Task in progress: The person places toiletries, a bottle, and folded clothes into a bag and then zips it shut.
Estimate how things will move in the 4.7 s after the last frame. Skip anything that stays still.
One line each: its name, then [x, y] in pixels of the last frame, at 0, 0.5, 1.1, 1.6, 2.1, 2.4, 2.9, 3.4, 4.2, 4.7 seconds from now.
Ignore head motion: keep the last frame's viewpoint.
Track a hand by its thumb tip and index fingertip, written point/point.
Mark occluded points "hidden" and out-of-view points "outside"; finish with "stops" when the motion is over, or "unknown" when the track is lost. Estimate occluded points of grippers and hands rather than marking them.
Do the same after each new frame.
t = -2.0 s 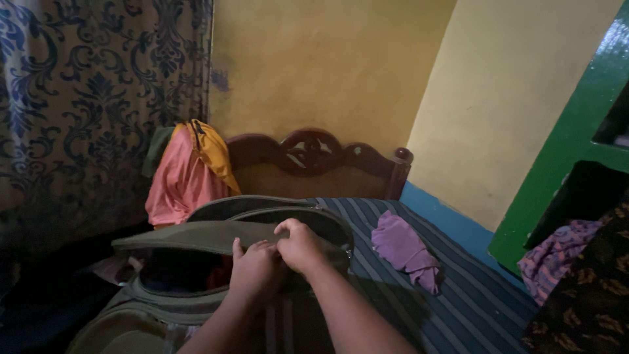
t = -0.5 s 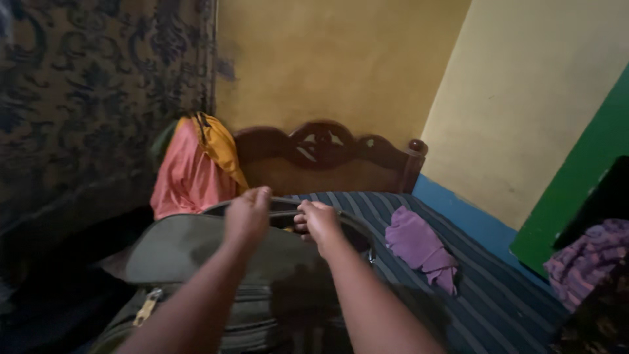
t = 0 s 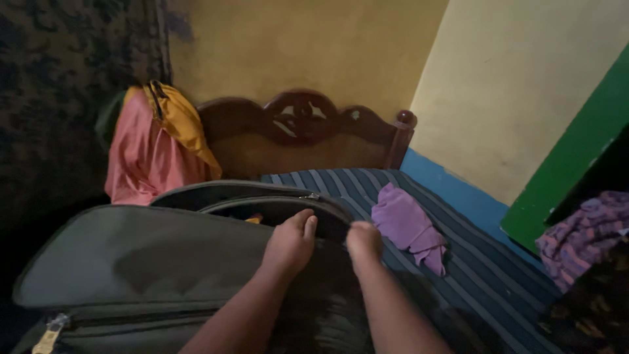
olive green zippered bag: [211, 285] [208, 286] [204, 276] [199, 264] [202, 257] [190, 255] [204, 256] [203, 259] [206, 255] [200, 261]
left hand: [313, 216]/[310, 211] [276, 237]/[277, 222] [293, 237]/[283, 223] [231, 207]/[214, 202] [209, 202]/[193, 194] [207, 196]/[207, 188] [214, 200]/[210, 202] [212, 207]/[210, 210] [112, 206]/[106, 211] [88, 225]/[85, 233]
right hand: [353, 230]/[349, 226] [356, 255]/[354, 266] [337, 219]/[342, 225] [271, 192]/[280, 198] [235, 182]/[245, 185] [207, 180]/[219, 186] [226, 199]/[225, 187] [229, 217]/[229, 198] [254, 206]/[247, 200] [251, 211]/[250, 206]

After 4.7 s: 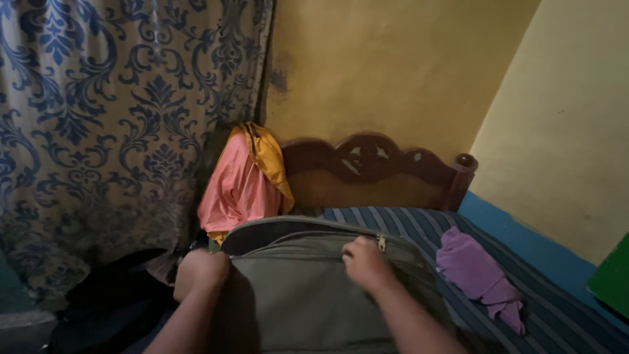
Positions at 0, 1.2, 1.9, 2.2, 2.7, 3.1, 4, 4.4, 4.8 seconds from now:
olive green zippered bag: [305, 300] [277, 301] [274, 303] [271, 304] [273, 305] [273, 306] [305, 308] [309, 308] [302, 301]
left hand: [218, 256]/[211, 262] [391, 237]/[366, 251] [373, 257]/[369, 262] [371, 258]/[364, 263] [371, 260]/[363, 264] [372, 260]/[363, 265] [298, 241]/[295, 243] [249, 241]/[250, 240] [239, 246]/[237, 242]
right hand: [350, 256]/[347, 251] [389, 248]/[386, 246] [386, 258]/[381, 250] [385, 260]/[382, 252] [384, 261]/[383, 252] [384, 260]/[383, 252] [395, 254]/[384, 243] [336, 231]/[331, 220] [288, 230]/[279, 223]

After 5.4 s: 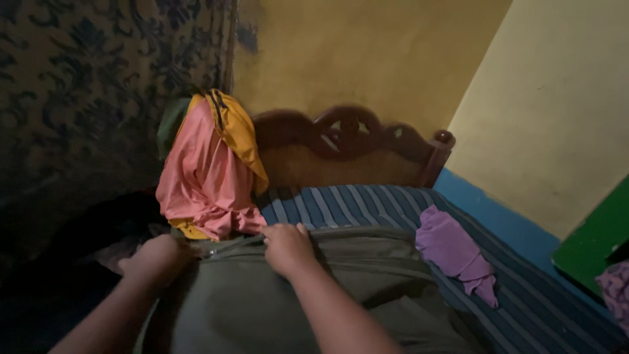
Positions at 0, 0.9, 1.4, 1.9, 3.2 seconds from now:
olive green zippered bag: [290, 305] [332, 329] stops
left hand: [196, 249]/[184, 254] [145, 145]/[192, 159] outside/[210, 54] outside/[381, 90] outside/[447, 63]
right hand: [268, 241]/[263, 235] [367, 147]/[332, 168] outside/[491, 104] outside outside

